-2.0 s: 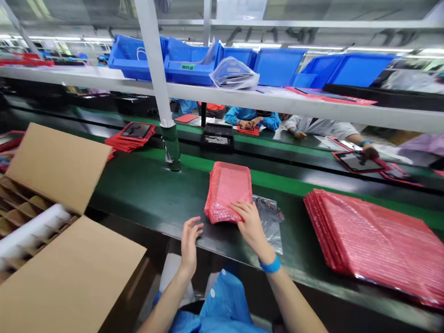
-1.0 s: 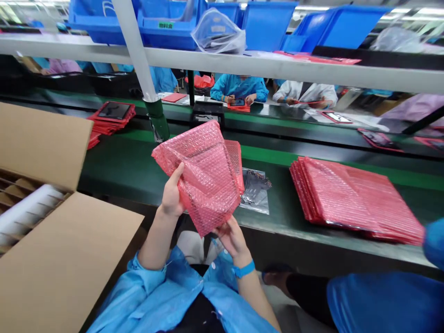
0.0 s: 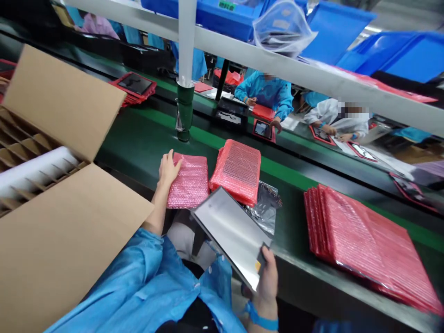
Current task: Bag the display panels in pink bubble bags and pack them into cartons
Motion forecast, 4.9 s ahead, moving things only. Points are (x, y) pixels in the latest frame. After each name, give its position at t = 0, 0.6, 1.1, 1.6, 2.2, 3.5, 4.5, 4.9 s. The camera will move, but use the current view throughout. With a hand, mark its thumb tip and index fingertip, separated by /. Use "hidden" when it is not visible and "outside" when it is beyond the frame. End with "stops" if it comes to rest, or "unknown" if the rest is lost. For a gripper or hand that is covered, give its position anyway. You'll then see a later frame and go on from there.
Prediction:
display panel: (231, 237) (189, 181) stops
black flex cable: hidden hidden hidden hidden hidden (296, 257) (184, 183) (185, 181)
left hand: (180, 162)/(174, 154) (171, 188)/(175, 179) (184, 203)/(187, 200) (183, 203)/(187, 200) (182, 204)/(187, 200) (182, 200)/(186, 200) (182, 201)/(184, 195) (182, 201)/(184, 195)
right hand: (262, 248)/(251, 242) (196, 203)/(193, 208) (261, 213)/(266, 218) (262, 213)/(273, 220) (268, 227)/(274, 235) (295, 258)/(293, 258) (182, 192)/(189, 195) (181, 192)/(190, 194)

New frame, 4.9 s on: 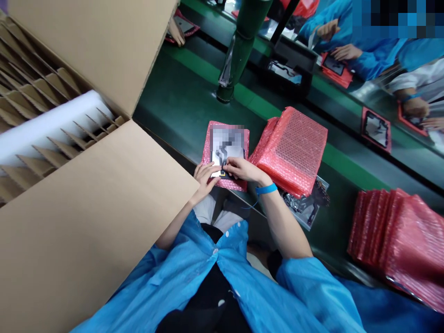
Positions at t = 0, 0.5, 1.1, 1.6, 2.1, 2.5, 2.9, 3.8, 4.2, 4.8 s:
pink bubble bag: (296, 148) (296, 148) (296, 148) (296, 148) (296, 148) (297, 153) (302, 159) (275, 154) (223, 142) (229, 156)
display panel: hidden hidden hidden hidden hidden hidden hidden (264, 191) (290, 265) (247, 150)
left hand: (218, 176)/(220, 170) (218, 176)/(221, 169) (218, 176)/(223, 170) (219, 177)/(221, 170) (230, 181)/(229, 171) (274, 190)/(271, 188) (260, 190)/(263, 193) (261, 172)/(267, 175) (221, 143)/(217, 145) (218, 168)/(220, 156)
right hand: (220, 167)/(228, 170) (220, 168)/(228, 171) (226, 179)/(222, 175) (234, 191)/(235, 177) (292, 180)/(286, 170) (301, 171)/(294, 167) (295, 185)/(288, 185) (278, 227)/(258, 212) (316, 278)/(318, 264) (242, 184)/(236, 165)

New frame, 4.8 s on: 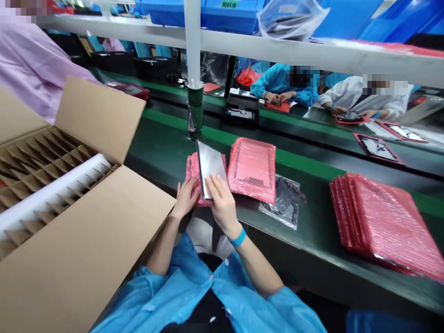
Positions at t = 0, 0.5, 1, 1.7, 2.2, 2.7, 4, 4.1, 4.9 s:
display panel: (212, 170) (206, 180) stops
black flex cable: hidden hidden hidden (283, 209) (211, 177) (202, 182) stops
left hand: (197, 190)/(198, 180) (198, 203)/(201, 197) (199, 202)/(202, 199) (198, 201)/(202, 198) (198, 201)/(201, 195) (197, 201)/(199, 192) (198, 201)/(199, 192) (198, 201)/(199, 192) (199, 201)/(204, 193)
right hand: (212, 195)/(203, 181) (229, 211)/(226, 208) (293, 218)/(296, 223) (285, 215)/(291, 216) (204, 186)/(211, 191) (199, 191)/(207, 193) (200, 192)/(206, 195) (200, 193)/(206, 195) (205, 208)/(202, 199)

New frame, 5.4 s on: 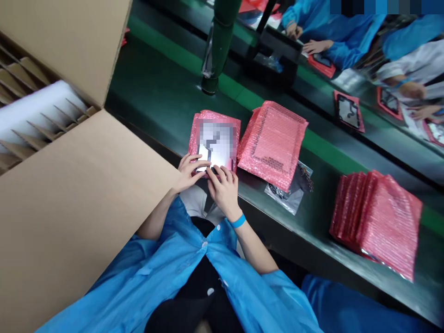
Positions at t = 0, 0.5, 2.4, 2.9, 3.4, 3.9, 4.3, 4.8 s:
pink bubble bag: (275, 143) (275, 147) hidden (215, 148) stops
black flex cable: hidden hidden hidden hidden (287, 193) (287, 193) (318, 192) (223, 148)
left hand: (203, 172)/(209, 165) (218, 175)/(217, 166) unknown
right hand: (209, 182)/(205, 169) (265, 174)/(257, 160) (224, 159)/(221, 158) (281, 206)/(276, 202) (282, 191)/(288, 187) (296, 194)/(291, 190) (324, 199)/(318, 192) (223, 156)/(224, 154)

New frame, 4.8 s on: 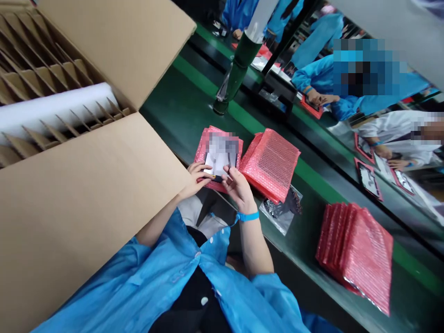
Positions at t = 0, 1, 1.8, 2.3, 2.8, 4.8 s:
pink bubble bag: (273, 164) (273, 164) (273, 164) (273, 164) (273, 164) (232, 163)
black flex cable: (228, 162) (217, 158) (216, 156) (216, 158) (216, 158) hidden
left hand: (208, 178)/(212, 178) (209, 179)/(211, 172) (210, 178)/(217, 169) (209, 178)/(214, 171) (211, 178)/(216, 170) (226, 143)/(221, 150)
right hand: (230, 169)/(228, 167) (212, 171)/(218, 175) (212, 174)/(218, 174) (213, 188)/(212, 177) (260, 182)/(267, 168) (264, 245)/(265, 251)

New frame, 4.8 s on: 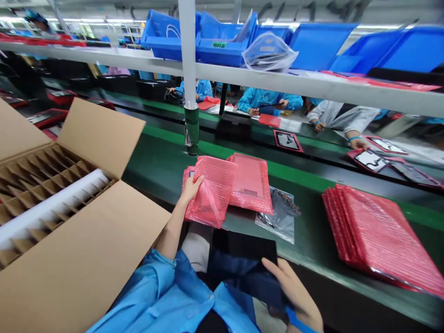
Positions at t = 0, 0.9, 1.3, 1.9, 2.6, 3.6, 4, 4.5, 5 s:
pink bubble bag: (212, 190) (198, 191) (202, 192) stops
display panel: (246, 266) (215, 187) (206, 189) stops
black flex cable: hidden hidden hidden hidden (277, 236) (320, 246) (250, 214) (212, 183) (198, 189)
left hand: (200, 176)/(198, 182) (196, 199)/(197, 188) (186, 194)/(188, 186) (199, 210)/(204, 206) (198, 210)/(203, 206) (198, 209)/(204, 207) (198, 209)/(204, 206) (199, 208)/(203, 206) (198, 209)/(199, 206)
right hand: (260, 257)/(267, 265) (216, 199)/(215, 197) (199, 209)/(200, 193) (276, 218)/(282, 221) (273, 239)/(276, 231) (296, 253)/(297, 255) (237, 214)/(240, 209) (199, 195)/(206, 198) (197, 203)/(205, 203)

